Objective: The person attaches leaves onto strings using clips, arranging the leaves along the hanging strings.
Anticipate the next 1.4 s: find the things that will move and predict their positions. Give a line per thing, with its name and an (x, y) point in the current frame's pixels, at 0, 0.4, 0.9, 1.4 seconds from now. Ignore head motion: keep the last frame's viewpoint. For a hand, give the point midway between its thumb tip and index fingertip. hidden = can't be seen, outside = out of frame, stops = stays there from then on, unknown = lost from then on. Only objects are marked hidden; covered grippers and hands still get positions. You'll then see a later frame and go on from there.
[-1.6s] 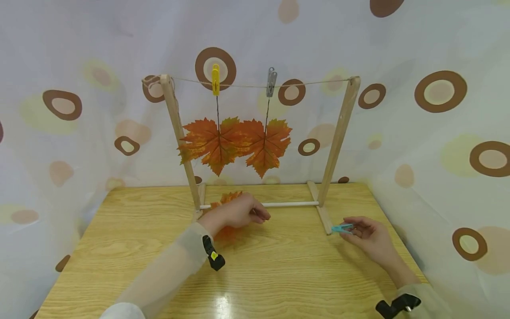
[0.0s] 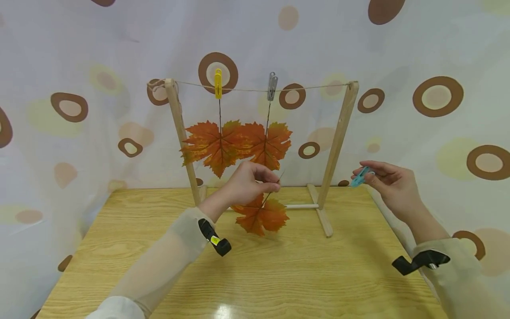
orange maple leaf: (261, 214) (267, 205) (282, 192) (292, 178)
light blue clothespin: (360, 177) (363, 163) (364, 133) (363, 101)
left hand: (284, 185) (290, 174) (305, 157) (314, 142)
right hand: (362, 169) (365, 156) (367, 127) (368, 91)

